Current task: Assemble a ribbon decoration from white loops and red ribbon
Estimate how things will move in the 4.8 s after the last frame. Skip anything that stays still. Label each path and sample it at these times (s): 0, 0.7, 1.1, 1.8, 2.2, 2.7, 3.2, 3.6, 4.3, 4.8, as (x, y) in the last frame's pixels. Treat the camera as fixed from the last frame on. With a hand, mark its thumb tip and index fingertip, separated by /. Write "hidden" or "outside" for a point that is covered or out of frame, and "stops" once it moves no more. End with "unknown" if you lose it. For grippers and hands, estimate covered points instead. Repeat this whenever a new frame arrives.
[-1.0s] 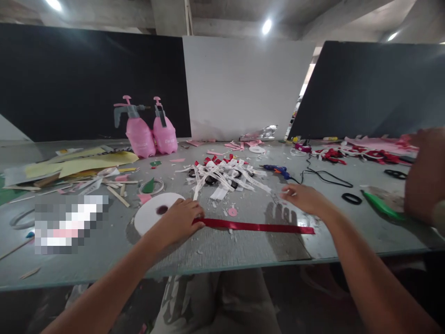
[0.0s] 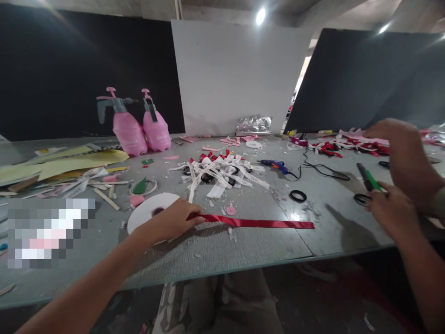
white spool of red ribbon: (156, 214) (156, 214) (155, 249) (143, 244) stops
red ribbon strip: (257, 224) (272, 226) (245, 231) (256, 232) (267, 233) (266, 234) (259, 239) (256, 238) (247, 237) (247, 237)
green utility knife: (337, 201) (234, 206) (255, 210) (269, 200) (296, 239) outside (212, 307) (213, 305) (217, 291) (220, 282)
left hand: (206, 219)/(200, 224) (216, 226)/(211, 232) (197, 226)/(199, 217) (204, 231)/(202, 222) (208, 229)/(208, 229) (206, 226)/(206, 218) (196, 225)/(203, 204) (192, 244)/(217, 212) (205, 236)/(202, 234) (208, 232)/(201, 236)

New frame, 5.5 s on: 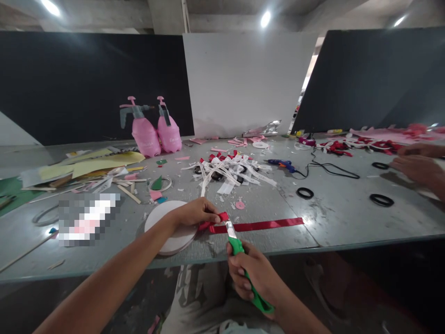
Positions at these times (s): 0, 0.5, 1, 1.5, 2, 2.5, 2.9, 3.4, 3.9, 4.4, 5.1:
red ribbon strip: (254, 225) (254, 226) (249, 228) (253, 229) (253, 228) (252, 229) (252, 229) (251, 230) (250, 231) (249, 232) (246, 232)
green utility knife: (242, 263) (243, 259) (339, 246) (251, 285) (248, 266) (240, 268) (239, 270) (240, 263) (242, 259) (252, 264) (244, 274)
left hand: (223, 223)/(216, 228) (224, 222)/(214, 228) (221, 222)/(213, 228) (220, 213)/(219, 221) (220, 213)/(215, 222) (219, 215)/(207, 222) (219, 221)/(214, 226) (217, 220)/(209, 226) (216, 223)/(208, 227) (220, 221)/(208, 226) (218, 213)/(212, 224)
right hand: (228, 259)/(228, 250) (230, 255)/(228, 246) (303, 227)/(295, 226) (244, 262)/(237, 252) (250, 257)/(235, 262) (238, 252)/(238, 277) (236, 247)/(226, 260) (234, 244)/(227, 252) (235, 240)/(227, 250) (245, 239)/(243, 259) (239, 254)/(238, 280)

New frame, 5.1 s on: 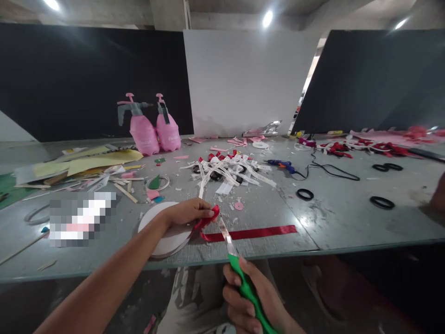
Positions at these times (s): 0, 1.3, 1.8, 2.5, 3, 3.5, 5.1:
red ribbon strip: (245, 234) (252, 233) (247, 233) (257, 233) (261, 233) (269, 231) (244, 229)
green utility knife: (242, 278) (234, 254) (239, 257) (233, 250) (244, 252) (244, 240) (332, 190)
right hand: (238, 257)/(236, 284) (218, 241)/(215, 232) (221, 244)/(220, 237) (222, 239)/(222, 231) (227, 241)/(225, 234) (230, 235)/(227, 228) (304, 184)/(300, 196)

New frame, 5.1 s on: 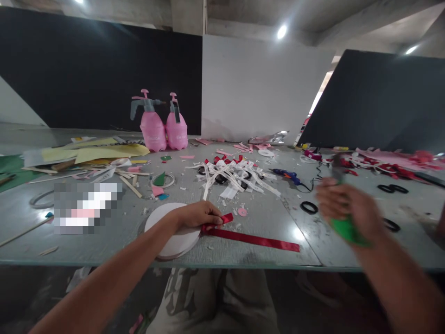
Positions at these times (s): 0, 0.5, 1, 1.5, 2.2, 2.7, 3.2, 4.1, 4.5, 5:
white spool of red ribbon: (172, 230) (176, 229) (173, 224) (182, 192) (248, 182) (285, 183) (349, 206) (353, 211) stops
red ribbon strip: (245, 238) (239, 238) (239, 238) (239, 238) (239, 238) (239, 238) (243, 236) (232, 173) (233, 174) (234, 171)
green utility knife: (343, 209) (258, 213) (274, 208) (315, 221) (329, 214) (322, 206) stops
left hand: (225, 226)/(216, 233) (206, 201)/(211, 185) (179, 246)/(189, 220) (189, 207)/(186, 182) (250, 197)/(243, 175) (293, 211)/(292, 186) (240, 238)/(241, 235) (232, 173)/(230, 174) (234, 172)/(225, 179) (228, 166)/(220, 175)
right hand: (313, 199)/(308, 211) (252, 214)/(249, 206) (266, 200)/(263, 196) (316, 204)/(310, 209) (324, 208)/(322, 196) (292, 181)/(288, 176) (345, 203)/(347, 197) (234, 178)/(235, 182) (238, 177)/(239, 181) (245, 172)/(240, 180)

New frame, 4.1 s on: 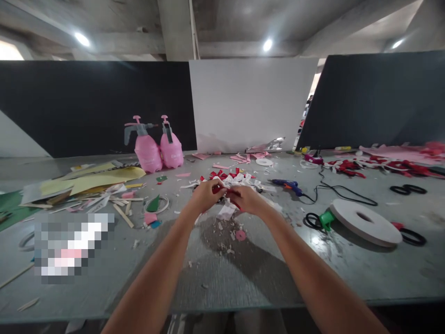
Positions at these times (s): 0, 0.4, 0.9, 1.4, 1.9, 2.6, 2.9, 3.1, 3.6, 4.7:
red ribbon strip: (227, 190) (227, 193) (227, 189) (235, 183) (238, 189) (237, 178) (232, 193) (233, 196) (237, 193) (246, 185)
left hand: (226, 192)/(223, 192) (226, 191)/(218, 200) (219, 186)/(212, 197) (215, 183)/(208, 196) (203, 180)/(206, 184) (205, 178)/(204, 186) (228, 192)/(223, 200) (229, 194)/(224, 202) (220, 184)/(221, 177) (224, 193)/(219, 199)
right hand: (228, 197)/(230, 200) (230, 198)/(233, 201) (237, 192)/(233, 200) (248, 182)/(244, 190) (248, 178)/(245, 186) (266, 175)/(266, 179) (237, 186)/(233, 192) (232, 193)/(236, 203) (235, 189)/(243, 198) (265, 175)/(261, 180)

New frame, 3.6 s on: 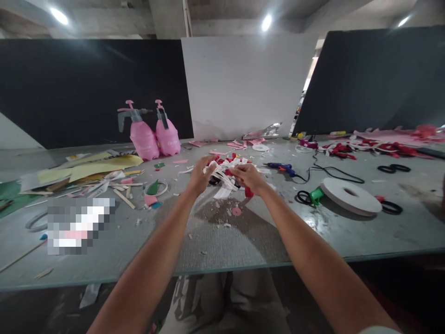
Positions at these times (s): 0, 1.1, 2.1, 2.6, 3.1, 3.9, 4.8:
red ribbon strip: (232, 173) (241, 165) (222, 168) (221, 168) (222, 174) (223, 172) (224, 178)
left hand: (216, 164)/(217, 158) (220, 172)/(215, 178) (216, 165)/(215, 165) (217, 166)/(215, 166) (216, 165)/(215, 165) (223, 175)/(221, 162) (223, 177)/(218, 161)
right hand: (231, 168)/(238, 176) (258, 153)/(255, 159) (227, 168)/(228, 169) (228, 168)/(234, 163) (226, 169)/(224, 168) (224, 170)/(222, 171) (221, 176)/(222, 179)

